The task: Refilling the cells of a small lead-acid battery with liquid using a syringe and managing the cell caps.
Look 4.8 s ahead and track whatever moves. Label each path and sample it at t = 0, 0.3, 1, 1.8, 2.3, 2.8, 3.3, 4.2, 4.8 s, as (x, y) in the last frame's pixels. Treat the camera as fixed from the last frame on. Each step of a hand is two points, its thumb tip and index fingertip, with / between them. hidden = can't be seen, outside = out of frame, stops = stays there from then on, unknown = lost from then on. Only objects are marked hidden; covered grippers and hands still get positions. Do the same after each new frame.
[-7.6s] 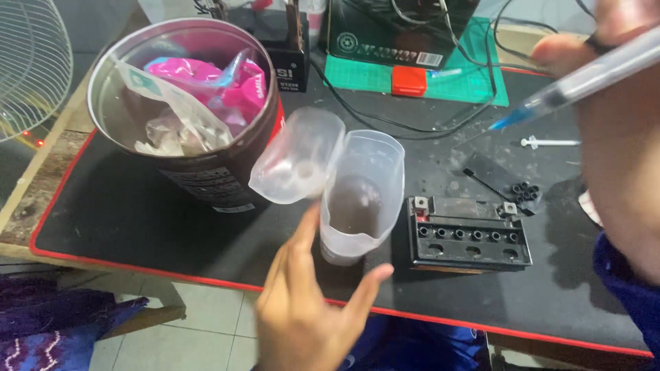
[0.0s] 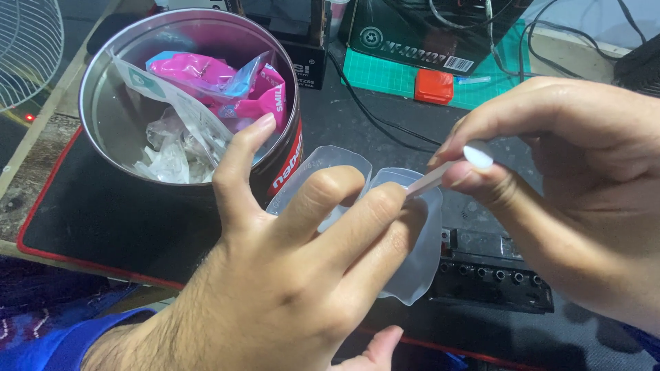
large syringe with blue needle hub: (415, 191) (411, 193) (414, 177) (456, 184) (505, 192) outside outside outside outside
left hand: (397, 314)/(396, 213) (390, 303)/(397, 219) (395, 318)/(420, 185) (410, 363)/(414, 269) (386, 334)/(351, 313) (430, 357)/(425, 340) (477, 365)/(484, 356) (470, 330)/(458, 309) (478, 316)/(430, 240)

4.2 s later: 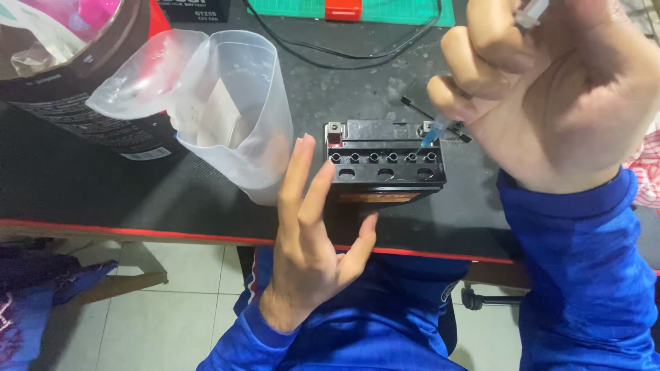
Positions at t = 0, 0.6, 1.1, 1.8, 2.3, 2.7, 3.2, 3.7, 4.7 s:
large syringe with blue needle hub: (485, 70) (493, 57) (499, 59) (509, 57) (497, 48) (497, 57) (503, 62) (544, 61) (531, 68)
left hand: (369, 207)/(329, 168) (381, 196)/(311, 119) (365, 203)/(320, 135) (360, 200)/(319, 127) (362, 198)/(321, 124) (363, 197)/(321, 122) (363, 198)/(322, 124) (364, 198)/(323, 123) (364, 198)/(327, 125)
right hand: outside/(547, 17) outside/(559, 66) outside/(568, 37) outside/(559, 66) outside/(539, 70) outside/(544, 81) outside/(548, 91) (622, 14)/(595, 71) (610, 29)/(573, 80)

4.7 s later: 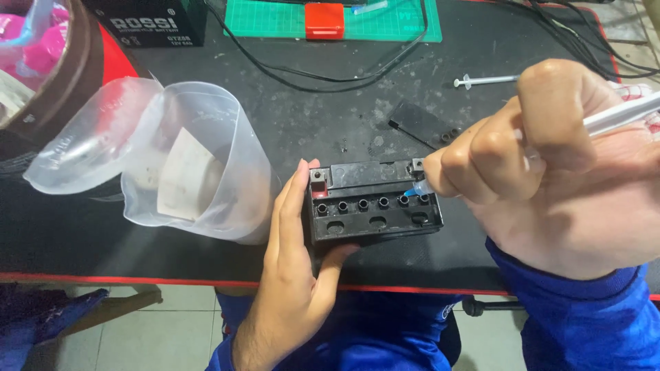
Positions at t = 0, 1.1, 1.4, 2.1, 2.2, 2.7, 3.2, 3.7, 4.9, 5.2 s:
large syringe with blue needle hub: (521, 149) (558, 123) (547, 137) (535, 154) (538, 156) (555, 171) (586, 136) (571, 152) (463, 197) (461, 202)
small black lead-acid battery: (374, 202) (371, 202) (373, 201) (373, 203) (374, 203) (373, 205) (373, 206) (373, 205) (381, 215) (383, 217)
left hand: (347, 241)/(303, 169) (358, 241)/(297, 159) (360, 243)/(296, 162) (359, 243)/(299, 161) (358, 244)/(301, 163) (362, 245)/(303, 166) (358, 246)/(302, 166) (359, 246)/(300, 165) (364, 255)/(316, 167) (364, 258)/(320, 171)
right hand: (621, 140)/(571, 154) (628, 89)/(615, 127) (653, 97)/(591, 134) (626, 120)/(581, 144) (637, 127)/(583, 151) unknown

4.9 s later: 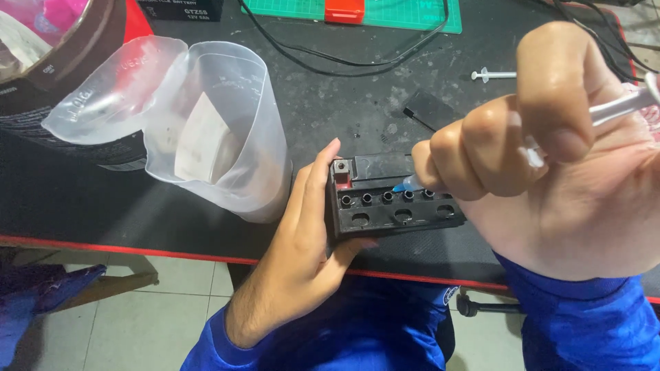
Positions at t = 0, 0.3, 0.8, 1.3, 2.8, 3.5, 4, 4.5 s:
large syringe with blue needle hub: (510, 146) (501, 159) (514, 161) (474, 180) (555, 132) (499, 153) (490, 149) (542, 138)

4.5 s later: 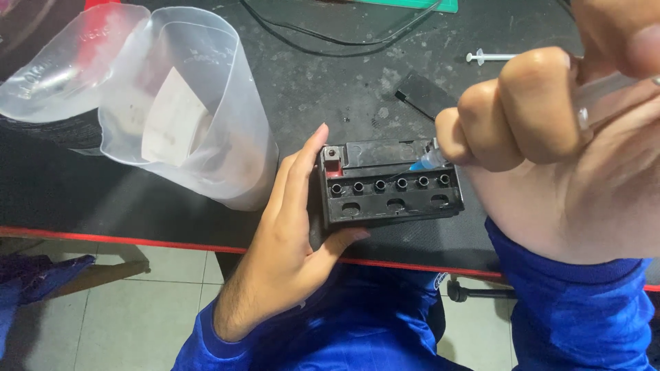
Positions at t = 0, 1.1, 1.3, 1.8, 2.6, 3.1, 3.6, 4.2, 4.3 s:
large syringe with blue needle hub: (541, 118) (574, 116) (572, 114) (526, 124) (499, 155) hidden hidden (254, 79) hidden
left hand: (366, 227)/(320, 130) (367, 226)/(321, 131) (369, 227)/(322, 133) (369, 228)/(322, 131) (368, 228)/(320, 134) (317, 342)/(287, 235) (88, 249)/(23, 157) (111, 35)/outside (118, 42)/(106, 3)
right hand: (647, 58)/(587, 63) outside/(621, 74) outside/(621, 67) (622, 83)/(586, 78) (549, 137)/(568, 92) unknown

